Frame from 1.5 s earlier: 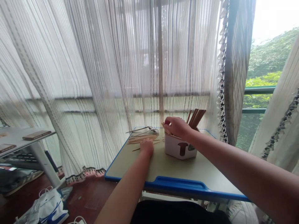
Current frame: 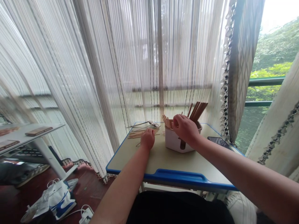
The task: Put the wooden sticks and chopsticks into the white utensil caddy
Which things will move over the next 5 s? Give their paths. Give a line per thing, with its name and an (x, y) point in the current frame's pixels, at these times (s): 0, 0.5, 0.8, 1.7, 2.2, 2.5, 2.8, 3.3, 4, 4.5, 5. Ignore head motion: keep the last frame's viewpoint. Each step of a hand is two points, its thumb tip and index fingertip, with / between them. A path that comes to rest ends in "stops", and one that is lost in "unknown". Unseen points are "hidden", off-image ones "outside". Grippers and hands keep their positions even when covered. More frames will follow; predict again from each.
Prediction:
light wooden stick: (148, 138) (151, 135) (154, 133) (162, 128) (183, 99) (175, 121) (170, 124) hidden hidden hidden hidden
light wooden stick: hidden hidden hidden hidden hidden hidden hidden hidden (153, 136) (167, 143) (181, 139)
left hand: (154, 132)/(153, 132) (153, 133)/(154, 134) (154, 134)/(156, 134) (161, 136)/(160, 140) (157, 138)/(155, 139) (155, 138)/(153, 137) (154, 138)/(153, 137) (153, 137)/(153, 138) (154, 135)/(157, 135) (165, 144)/(166, 144) (167, 142)/(164, 142)
right hand: (174, 123)/(174, 123) (163, 129)/(167, 132) (160, 129)/(161, 130) (163, 126)/(164, 126) (189, 87)/(187, 93) (172, 113)/(176, 118) (167, 116)/(171, 123) (173, 116)/(172, 116) (173, 148)/(171, 147) (174, 146)/(172, 143) (198, 138)/(194, 140)

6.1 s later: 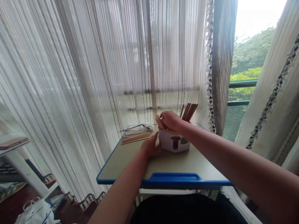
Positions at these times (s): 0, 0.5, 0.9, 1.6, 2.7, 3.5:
left hand: (161, 143)/(158, 131) (160, 142)/(158, 137) (160, 141)/(156, 140) (161, 141)/(155, 142) (142, 137)/(142, 135) (145, 132)/(145, 133)
right hand: (162, 119)/(161, 118) (175, 122)/(177, 115) (175, 118)/(176, 114) (172, 112)/(170, 113) (161, 119)/(157, 115) (162, 147)/(160, 143)

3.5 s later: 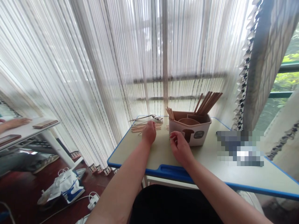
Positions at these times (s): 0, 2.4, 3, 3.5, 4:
light wooden stick: (149, 131) hidden (174, 111) (171, 112) hidden
left hand: (154, 124)/(154, 125) (163, 134)/(164, 129) (164, 133)/(163, 130) (163, 132)/(162, 129) (155, 132)/(154, 128)

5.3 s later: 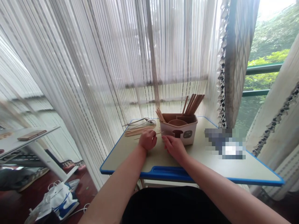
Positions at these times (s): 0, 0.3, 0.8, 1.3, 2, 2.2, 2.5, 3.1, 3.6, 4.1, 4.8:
light wooden stick: (148, 136) (161, 135) (173, 130) (178, 89) (162, 112) (164, 113) hidden hidden hidden hidden hidden
light wooden stick: hidden hidden hidden hidden hidden hidden (141, 133) (140, 139) (142, 135) (148, 127) (153, 120)
left hand: (156, 136)/(156, 137) (160, 137)/(160, 137) (161, 136)/(159, 138) (159, 131)/(157, 129) (159, 129)/(156, 129) (157, 128)/(155, 129) (149, 129)/(149, 129) (150, 134)/(151, 135) (147, 129)/(148, 128) (147, 128)/(148, 130) (151, 128)/(151, 132)
right hand: (164, 137)/(162, 142) (169, 134)/(166, 137) (178, 130)/(174, 128) (179, 81)/(177, 89) (160, 107)/(162, 110) (162, 107)/(162, 108) (165, 107)/(162, 108) (162, 109)/(162, 110) (153, 114)/(155, 116) (154, 118)/(155, 117) (156, 114)/(155, 115)

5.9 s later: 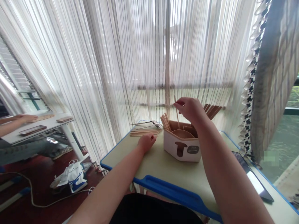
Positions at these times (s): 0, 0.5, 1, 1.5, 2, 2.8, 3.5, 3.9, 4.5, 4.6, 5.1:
light wooden stick: (178, 116) (168, 123) hidden hidden hidden hidden hidden hidden hidden hidden hidden
light wooden stick: hidden hidden (144, 137) (144, 138) (146, 134) (152, 130) (164, 114) (191, 109) (170, 124) (170, 124) hidden
left hand: (156, 137)/(153, 140) (156, 138)/(153, 140) (151, 138)/(150, 137) (151, 133)/(150, 135) (150, 132)/(151, 131) (151, 134)/(152, 136) (154, 135)/(153, 138) (154, 134)/(153, 136) (153, 134)/(152, 136) (153, 134)/(152, 136) (150, 137)/(148, 135)
right hand: (176, 103)/(177, 105) (169, 118)/(169, 120) (168, 119)/(169, 120) (167, 117)/(170, 118) (167, 119)/(169, 119) (157, 127)/(157, 128) (175, 105)/(174, 107) (208, 96)/(206, 99) (170, 117)/(170, 117) (170, 117)/(169, 118) (168, 118)/(169, 120)

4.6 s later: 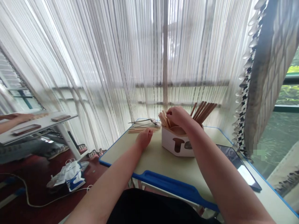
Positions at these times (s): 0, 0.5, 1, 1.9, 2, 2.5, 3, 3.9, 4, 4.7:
light wooden stick: hidden (142, 132) (143, 135) (143, 136) (142, 136) (147, 127) (152, 122) (179, 104) (182, 104) (170, 118)
left hand: (152, 131)/(151, 134) (148, 135)/(147, 132) (147, 134)/(145, 134) (145, 135)/(146, 135) (145, 135)/(146, 135) (147, 127)/(148, 127) (149, 129)/(149, 128) (152, 133)/(150, 136) stops
right hand: (168, 115)/(168, 116) (166, 116)/(167, 117) (165, 120)/(169, 121) (162, 125)/(166, 125) (162, 125)/(166, 125) (159, 124)/(162, 124) (156, 116)/(158, 119) (192, 87)/(188, 89) (197, 86)/(193, 88) (168, 110)/(168, 112)

